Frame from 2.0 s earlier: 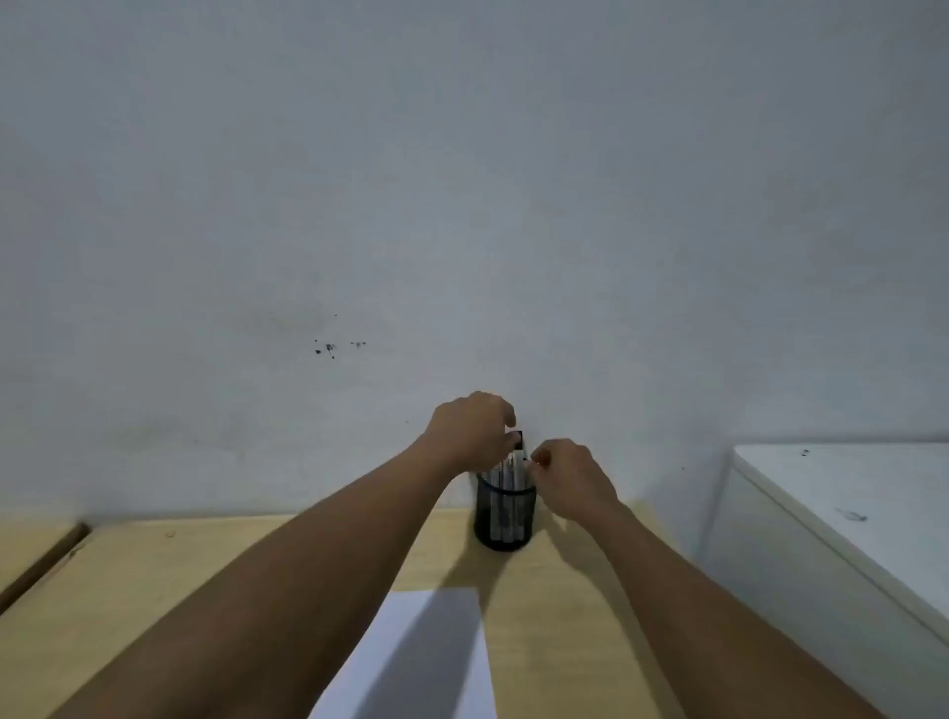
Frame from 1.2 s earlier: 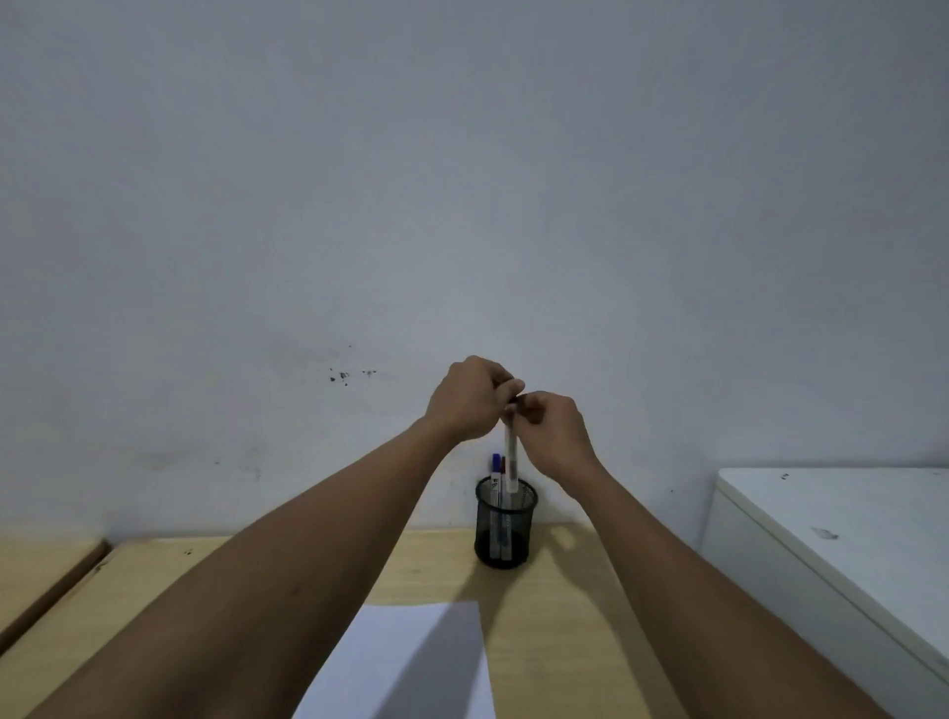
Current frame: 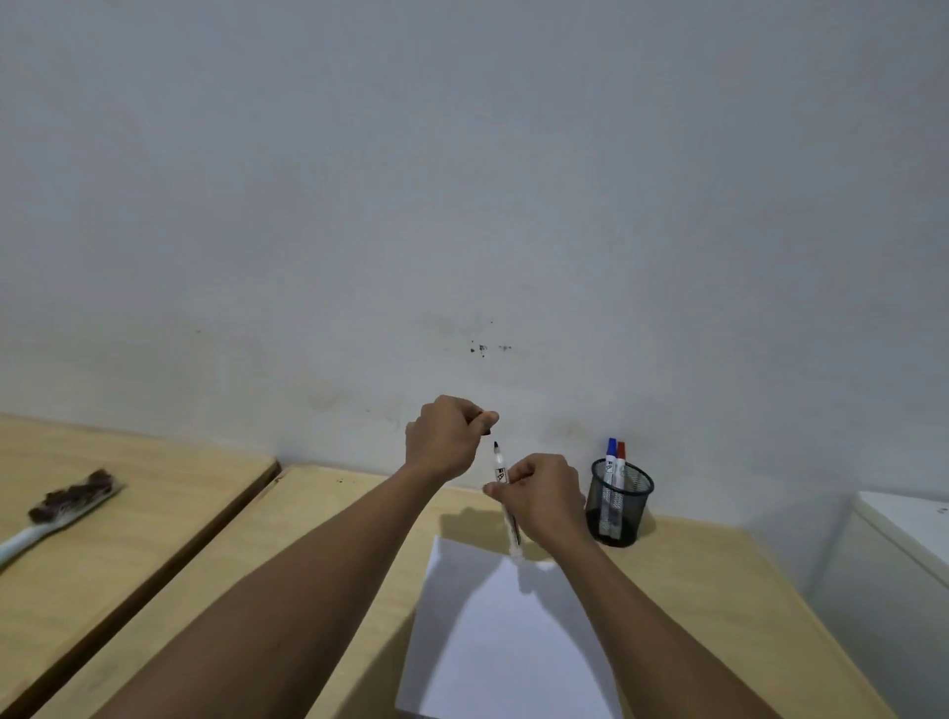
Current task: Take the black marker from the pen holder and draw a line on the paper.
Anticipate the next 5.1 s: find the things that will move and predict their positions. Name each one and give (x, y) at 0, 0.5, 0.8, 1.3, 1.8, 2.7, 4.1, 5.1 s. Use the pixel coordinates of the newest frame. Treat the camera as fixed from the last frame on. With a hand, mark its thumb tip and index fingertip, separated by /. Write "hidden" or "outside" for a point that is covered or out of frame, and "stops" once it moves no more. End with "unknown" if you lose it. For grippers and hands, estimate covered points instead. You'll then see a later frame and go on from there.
black marker: (507, 501) (491, 504) (490, 508) (488, 483) (479, 512) (473, 515) (727, 486) (726, 455)
black marker cap: (488, 430) (459, 473) (443, 497) (418, 535) (418, 535) (418, 535) (604, 483) (669, 406)
left hand: (492, 411)/(487, 432) (426, 511)/(419, 514) (424, 519)/(417, 520) (437, 591)/(443, 567) (444, 610)/(441, 571) (445, 611)/(442, 572) (605, 486)/(586, 484) (684, 407)/(670, 399)
right hand: (480, 483)/(503, 488) (484, 489)/(491, 499) (483, 490)/(490, 491) (470, 503)/(474, 492) (457, 524)/(461, 537) (453, 533)/(458, 548) (648, 454)/(633, 473) (674, 453)/(691, 429)

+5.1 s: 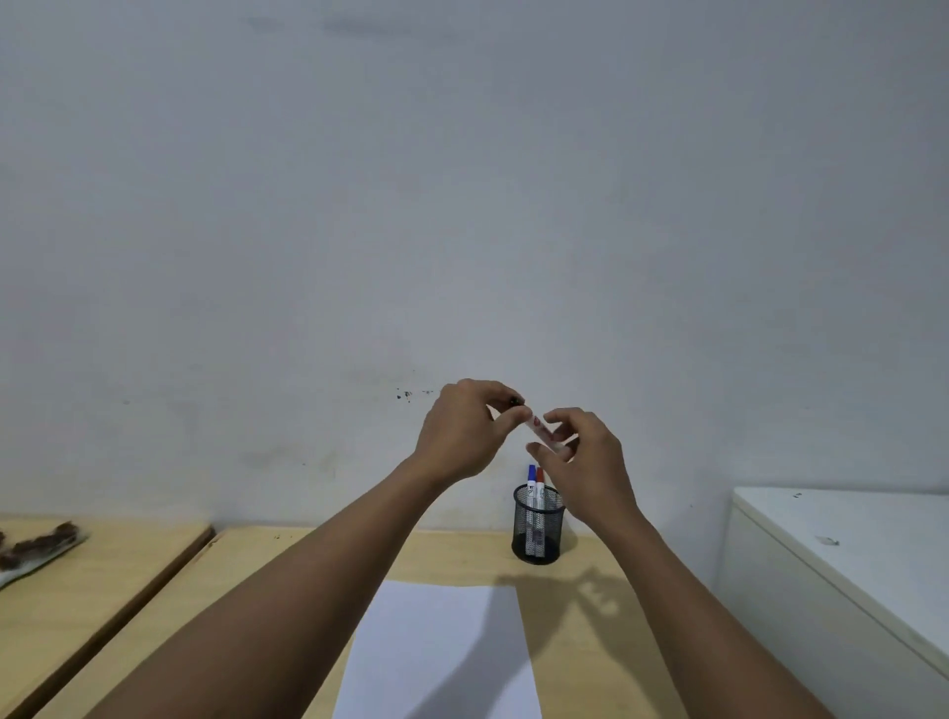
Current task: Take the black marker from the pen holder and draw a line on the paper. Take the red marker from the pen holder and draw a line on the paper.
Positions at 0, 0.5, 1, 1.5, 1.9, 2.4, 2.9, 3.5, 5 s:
black marker: (544, 433) (563, 452) (551, 492) (540, 501) stops
red marker: (540, 513) (540, 513) (540, 513) (536, 493) (533, 407) (492, 489) (480, 498) (467, 527) (418, 549)
black marker cap: (519, 406) (569, 420) (552, 461) (541, 471) stops
red marker cap: (541, 474) (541, 474) (541, 474) (534, 457) (491, 394) (434, 484) (422, 491) hidden (362, 575)
left hand: (527, 405)/(521, 401) (540, 450)/(538, 439) (538, 478)/(543, 466) (541, 451)/(538, 442) (486, 382)/(489, 379) (424, 468)/(437, 477) (414, 472)/(429, 488) (368, 532)/(362, 531) (374, 619)/(368, 596)
right hand: (532, 444)/(543, 424) (559, 448)/(569, 410) (550, 479)/(550, 454) (566, 462)/(555, 440) (516, 418)/(505, 440) (460, 479)/(456, 484) (447, 491)/(445, 486) (433, 532)/(437, 519) (381, 554)/(385, 578)

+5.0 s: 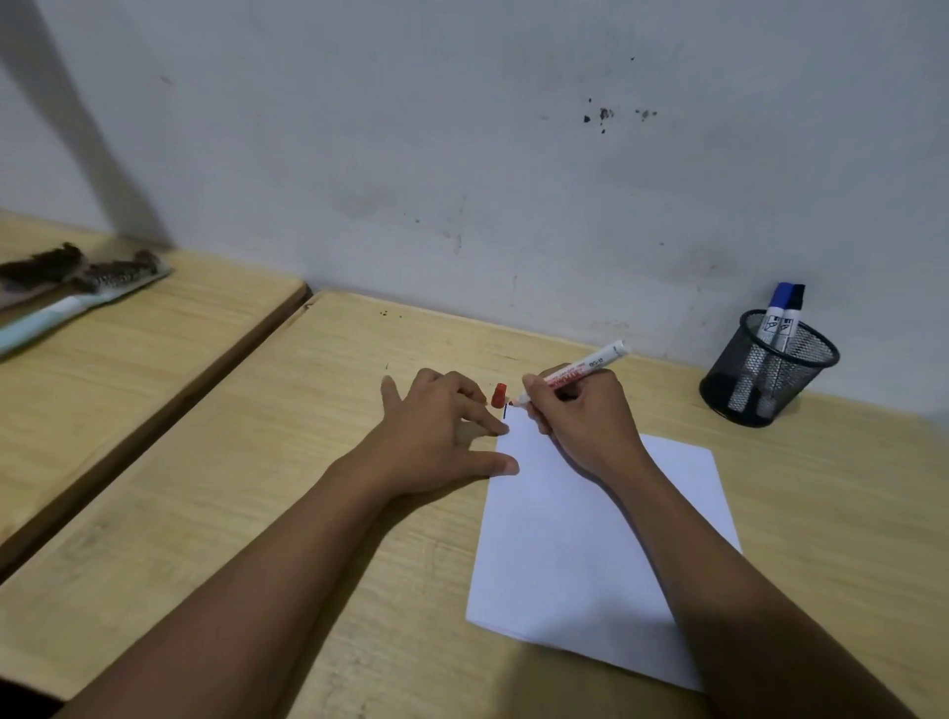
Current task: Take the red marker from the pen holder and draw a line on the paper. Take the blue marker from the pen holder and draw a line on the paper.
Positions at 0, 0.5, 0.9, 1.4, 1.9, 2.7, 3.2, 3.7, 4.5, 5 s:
red marker: (571, 372) (569, 376) (570, 377) (678, 340) (891, 321) hidden outside outside (838, 326) (805, 352)
blue marker: (761, 347) (761, 347) (761, 347) (761, 347) (761, 347) (761, 347) (761, 347) (761, 347) (787, 344) (793, 320)
red marker cap: (500, 394) (500, 394) (500, 394) (553, 365) (641, 316) outside outside outside (844, 275) (808, 296)
blue marker cap: (781, 295) (781, 295) (781, 295) (781, 295) (781, 295) (781, 295) (781, 295) (781, 295) (785, 293) (777, 267)
left hand: (520, 461)/(507, 423) (517, 462)/(507, 425) (517, 461)/(505, 422) (511, 375)/(509, 371) (628, 320)/(652, 309) outside outside outside (799, 292)/(782, 288) (794, 270)/(787, 243)
right hand: (528, 374)/(529, 403) (525, 379)/(529, 407) (525, 384)/(526, 402) (622, 329)/(605, 347) (785, 292)/(743, 322) outside outside outside (836, 294)/(859, 257) (826, 292)/(821, 278)

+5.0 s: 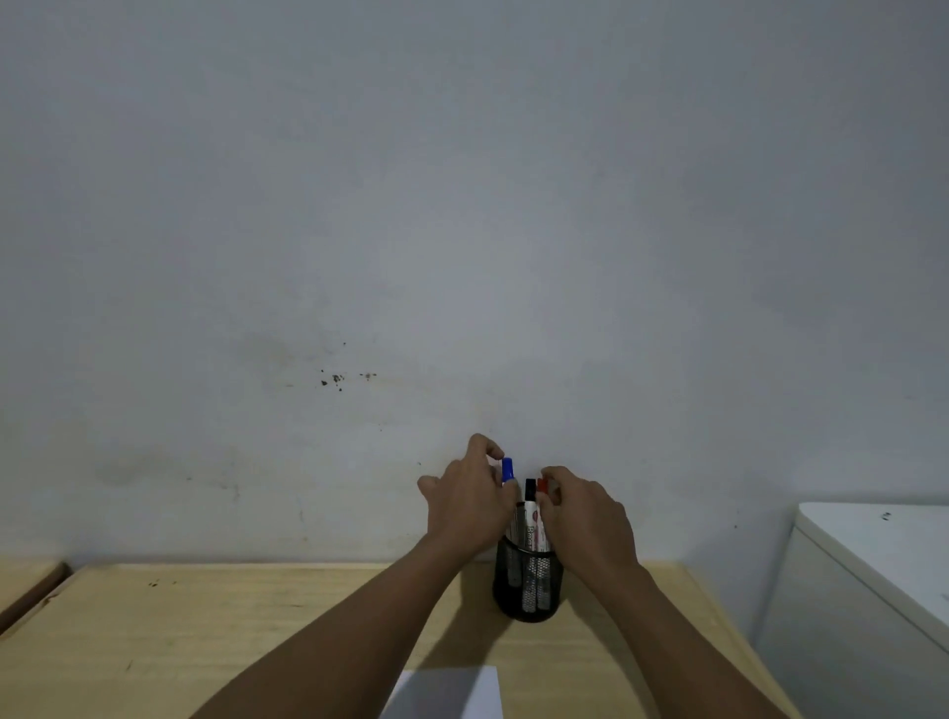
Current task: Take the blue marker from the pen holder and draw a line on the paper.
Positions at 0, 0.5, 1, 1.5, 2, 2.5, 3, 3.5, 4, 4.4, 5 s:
red marker: (543, 541) (537, 533) (531, 525) (526, 517) stops
blue marker: (512, 522) (499, 404) (424, 546) (408, 566) (405, 595) (371, 580) (344, 586) (341, 584) (338, 586) (347, 582) (406, 548)
red marker cap: (543, 485) (538, 480) (533, 475) stops
blue marker cap: (507, 468) (425, 396) (325, 528) (268, 536) (231, 618) (229, 624) (229, 626) (229, 626) (229, 626) (229, 626) (220, 619)
left hand: (512, 474)/(501, 453) (417, 382)/(419, 380) (300, 514)/(323, 512) (240, 515)/(261, 515) (230, 619)/(232, 615) (234, 622)/(200, 595) (252, 718)/(259, 671) outside/(264, 671) outside/(264, 672) outside/(260, 671) (231, 613)/(233, 621)
right hand: (544, 484)/(545, 470) (477, 451)/(467, 473) (372, 525)/(365, 526) (354, 558)/(360, 536) (356, 613)/(367, 590) (326, 585)/(324, 603) (287, 610)/(294, 630) (286, 613)/(293, 630) (282, 624)/(293, 647) (293, 610)/(301, 625) (347, 554)/(345, 572)

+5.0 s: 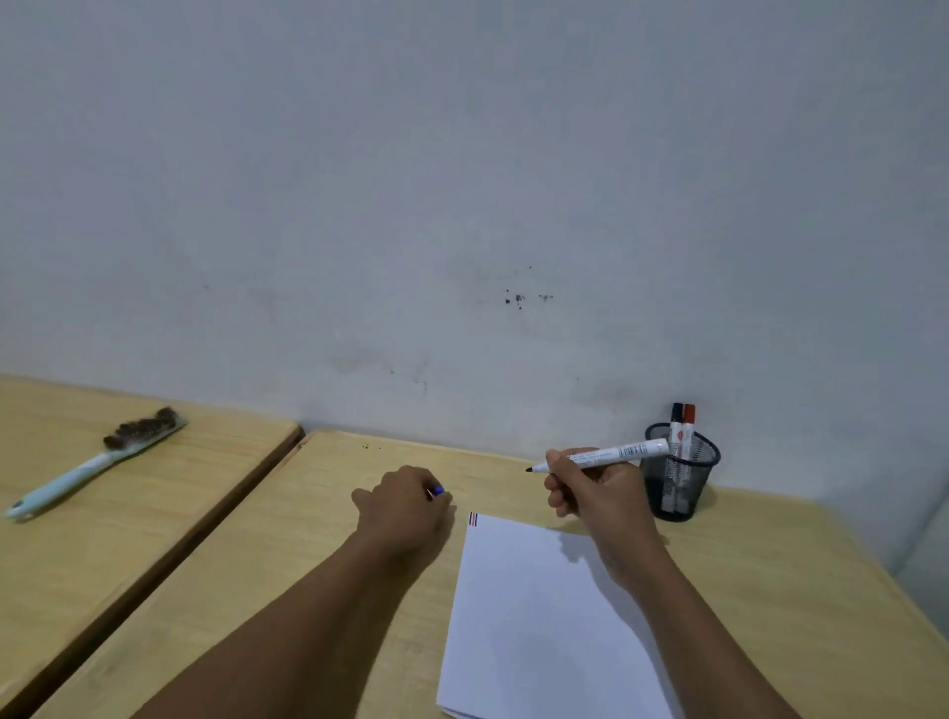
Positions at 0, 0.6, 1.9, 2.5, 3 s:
blue marker: (599, 457) (686, 397) (734, 344) (704, 429) (685, 453)
blue marker cap: (436, 491) (577, 416) (751, 305) (712, 389) (690, 407)
left hand: (445, 488)/(444, 494) (572, 417)/(583, 408) (731, 310)/(725, 291) (688, 467)/(659, 408) (678, 456)/(661, 411)
right hand: (551, 454)/(548, 467) (606, 394)/(600, 415) (724, 335)/(732, 330) (701, 414)/(709, 375) (704, 409)/(693, 382)

